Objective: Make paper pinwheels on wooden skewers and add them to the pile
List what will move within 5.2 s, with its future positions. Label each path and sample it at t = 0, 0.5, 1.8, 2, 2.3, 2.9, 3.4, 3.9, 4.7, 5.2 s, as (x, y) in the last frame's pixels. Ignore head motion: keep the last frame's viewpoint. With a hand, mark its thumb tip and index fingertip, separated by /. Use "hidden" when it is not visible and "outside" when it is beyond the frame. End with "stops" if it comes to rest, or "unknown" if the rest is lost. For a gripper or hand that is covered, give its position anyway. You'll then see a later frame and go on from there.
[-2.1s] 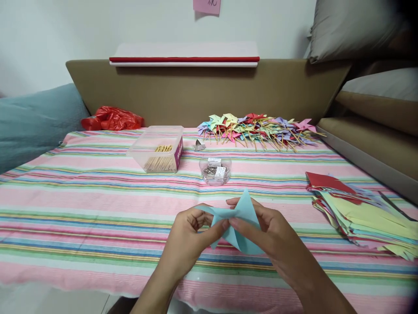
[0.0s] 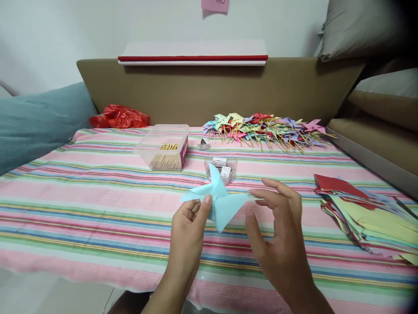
light blue paper pinwheel: (217, 199) (220, 200) (230, 201) (227, 199) (224, 199) (226, 199) (226, 200) (229, 200) stops
left hand: (214, 198)/(216, 198) (217, 198)/(215, 209) (229, 207)/(219, 224) (225, 205)/(217, 220) (223, 204)/(218, 214) (224, 205)/(220, 217) (224, 204)/(222, 213) (228, 206)/(225, 217) (228, 206)/(227, 216) (230, 208)/(223, 222)
right hand: (249, 210)/(249, 194) (232, 221)/(226, 224) (234, 209)/(236, 216) (233, 210)/(234, 215) (234, 212)/(233, 214) (235, 210)/(237, 215) (234, 210)/(237, 218) (234, 209)/(239, 218) stops

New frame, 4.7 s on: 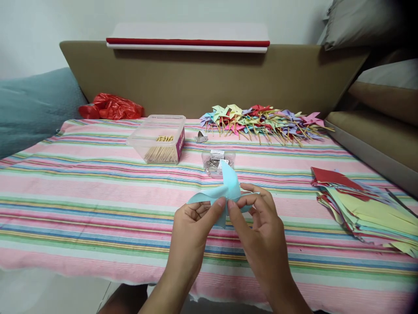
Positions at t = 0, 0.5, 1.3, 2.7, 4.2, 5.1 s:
light blue paper pinwheel: (226, 193) (227, 193) (213, 198) (207, 202) (135, 185) (153, 188)
left hand: (225, 199)/(225, 208) (227, 201)/(221, 215) (210, 202)/(203, 217) (207, 208)/(208, 221) (134, 191)/(133, 210) (152, 193)/(157, 206)
right hand: (230, 203)/(237, 212) (231, 203)/(238, 212) (227, 199)/(231, 189) (209, 205)/(205, 202) (206, 169)/(209, 166) (251, 199)/(254, 209)

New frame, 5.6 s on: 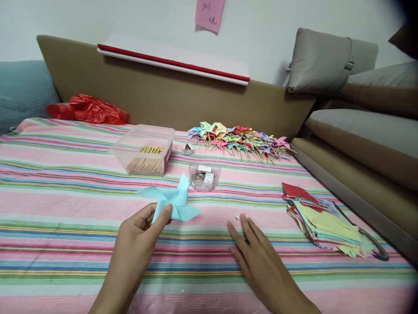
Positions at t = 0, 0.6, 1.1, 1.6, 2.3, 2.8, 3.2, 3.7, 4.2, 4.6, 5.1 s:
light blue paper pinwheel: (172, 201) (204, 204) (209, 211) (212, 215) (212, 217) (213, 217) (214, 217) (214, 217) (218, 218) (216, 217) (194, 205)
silver thumbtack: (236, 218) (236, 218) (236, 218) (220, 223) hidden hidden hidden hidden hidden hidden hidden
left hand: (174, 208)/(175, 212) (206, 209)/(202, 221) (210, 215)/(209, 227) (211, 221)/(209, 235) (212, 227)/(215, 235) (213, 229)/(217, 235) (214, 229)/(215, 238) (216, 229)/(214, 242) (213, 228)/(217, 234) (212, 222)/(207, 237) (193, 211)/(190, 224)
right hand: (234, 248)/(229, 223) (236, 232)/(233, 217) (242, 219)/(238, 218) (222, 222)/(222, 226) (223, 223)/(219, 230) (224, 223)/(220, 233) (221, 221)/(219, 227) (220, 222)/(220, 224) (222, 222)/(237, 213) (218, 222)/(230, 213) (197, 210)/(210, 199)

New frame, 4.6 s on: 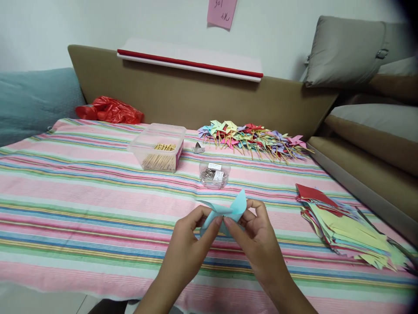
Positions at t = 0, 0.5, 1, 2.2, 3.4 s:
light blue paper pinwheel: (225, 212) (204, 199) (231, 185) hidden (240, 181)
silver thumbtack: hidden hidden (229, 187) hidden (241, 182)
left hand: (222, 216)/(217, 230) (204, 204)/(200, 216) (167, 176)/(169, 182) (162, 153)/(159, 150) (198, 150)/(200, 159)
right hand: (227, 217)/(239, 209) (207, 203)/(220, 194) (235, 185)/(235, 174) unknown

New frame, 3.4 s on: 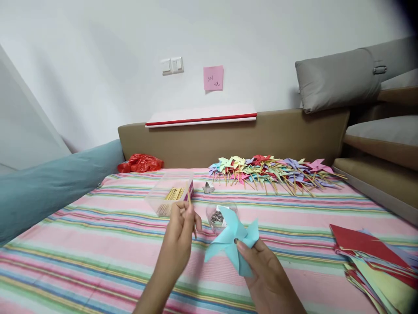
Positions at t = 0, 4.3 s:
light blue paper pinwheel: (234, 239) (240, 246)
wooden skewer: (191, 212) (229, 268)
left hand: (191, 209)/(195, 216) (219, 278)/(223, 282)
right hand: (241, 239)/(236, 223) (233, 252)/(223, 241)

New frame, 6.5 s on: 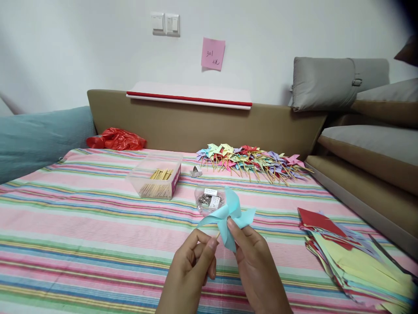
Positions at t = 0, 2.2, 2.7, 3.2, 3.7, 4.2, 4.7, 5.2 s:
red paper sheet: (321, 223) (321, 223) (321, 223) (326, 214) (324, 216) (317, 214) (314, 214) (330, 207)
right hand: (230, 221)/(224, 230) (242, 164)/(244, 164) (326, 213)/(322, 208) (318, 205)/(315, 204) (320, 213)/(320, 210) (313, 214)/(310, 212) (312, 209)/(310, 207) (327, 203)/(325, 200)

